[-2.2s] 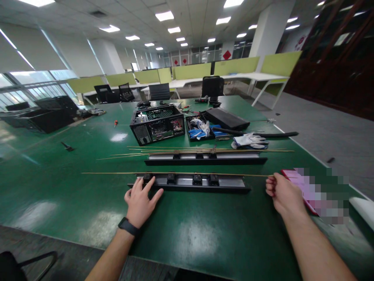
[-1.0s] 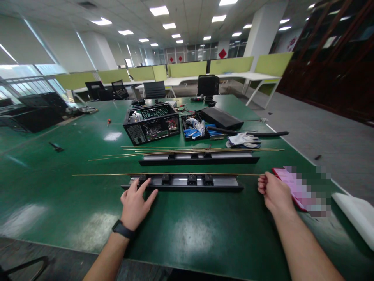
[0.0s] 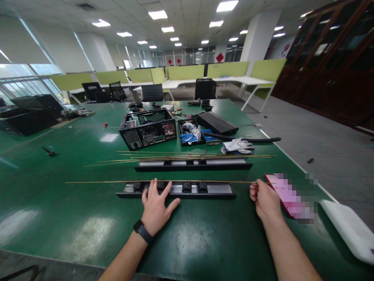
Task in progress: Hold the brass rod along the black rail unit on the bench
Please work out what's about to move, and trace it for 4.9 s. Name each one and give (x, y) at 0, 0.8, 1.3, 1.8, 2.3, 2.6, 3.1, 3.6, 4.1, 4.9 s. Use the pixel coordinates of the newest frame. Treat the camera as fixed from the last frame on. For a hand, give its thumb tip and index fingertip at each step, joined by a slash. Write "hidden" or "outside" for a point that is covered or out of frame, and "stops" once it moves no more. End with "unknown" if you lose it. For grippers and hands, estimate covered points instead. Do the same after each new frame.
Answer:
long thin brass rod: (167, 182) (166, 181) (166, 181) (164, 181) (161, 180) (160, 180) (164, 180) (171, 179) (152, 180) (176, 180)
left hand: (174, 197)/(170, 182) (175, 205)/(171, 188) (199, 211)/(194, 188) (204, 198)/(196, 180) (198, 190)/(196, 180) stops
right hand: (254, 179)/(254, 183) (254, 178)/(256, 184) (255, 178)/(255, 184) (255, 179)/(254, 183) (255, 179)/(255, 182) (255, 178)/(255, 182) (260, 178)/(259, 182) (268, 177)/(268, 181) (245, 176)/(245, 181) (267, 176)/(268, 182)

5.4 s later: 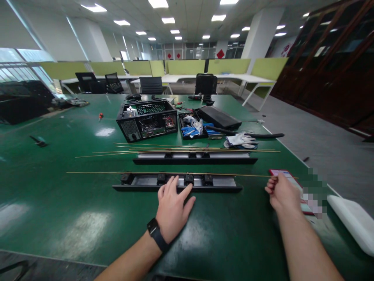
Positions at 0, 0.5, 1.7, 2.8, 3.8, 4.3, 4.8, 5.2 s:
long thin brass rod: (180, 173) (183, 173) (178, 172) (172, 172) stops
small black sliding block: (127, 179) (126, 179) (132, 178) (132, 178) (130, 178) (133, 178) stops
left hand: (189, 195)/(191, 184) (141, 185)/(134, 176) (159, 194)/(151, 183) (203, 189)/(195, 173) (146, 183)/(140, 176) (146, 185)/(144, 179) (144, 184)/(142, 178) (138, 179)/(134, 178)

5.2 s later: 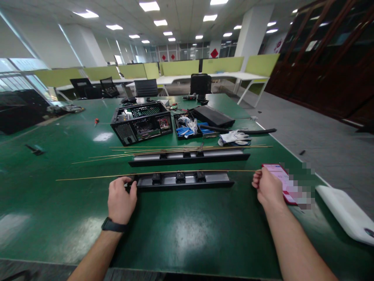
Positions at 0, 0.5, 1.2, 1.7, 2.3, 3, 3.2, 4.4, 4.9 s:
left hand: (134, 181)/(130, 180) (139, 181)/(133, 180) (171, 193)/(164, 177) (173, 194)/(167, 177) (195, 199)/(190, 178) (197, 183)/(193, 173) (196, 181)/(193, 173) stops

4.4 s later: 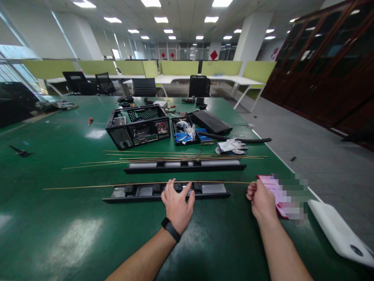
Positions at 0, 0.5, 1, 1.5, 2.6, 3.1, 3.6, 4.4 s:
long thin brass rod: (161, 183) (160, 182) (160, 182) (158, 182) (159, 181) (170, 181) (182, 180) (135, 184)
right hand: (253, 179)/(252, 183) (253, 177)/(252, 184) (254, 176)/(252, 184) (253, 177)/(252, 184) (255, 177)/(253, 182) (263, 176)/(263, 181) (273, 178)/(274, 181) (227, 174)/(226, 182)

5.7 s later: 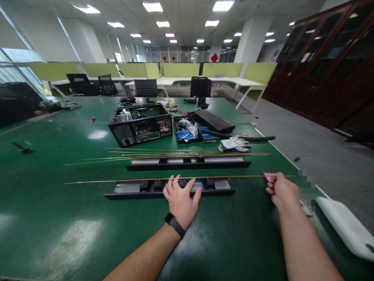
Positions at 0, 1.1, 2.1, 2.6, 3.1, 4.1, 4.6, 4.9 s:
long thin brass rod: hidden (145, 179) (147, 178) (146, 178) (146, 178) (143, 180) (147, 180) (157, 179)
left hand: (197, 187)/(194, 179) (198, 187)/(195, 178) (205, 213)/(196, 191) (219, 206)/(211, 182) (220, 204)/(210, 180) (220, 203)/(211, 181) (218, 202)/(211, 183) (215, 201)/(210, 183)

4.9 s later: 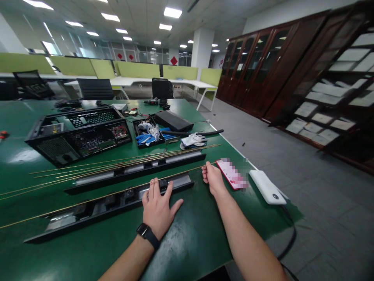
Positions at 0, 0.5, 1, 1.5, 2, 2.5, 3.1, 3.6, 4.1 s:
long thin brass rod: (111, 194) (132, 189) (138, 186) (136, 187) (119, 191) (102, 197) (107, 195) (146, 183) (135, 187)
right hand: (205, 158)/(205, 167) (204, 160)/(202, 168) (202, 161)/(198, 168) (201, 160)/(198, 169) (200, 161)/(200, 168) (199, 161)/(198, 167) (201, 159)/(204, 165) (216, 156)/(218, 161) (208, 159)/(209, 164)

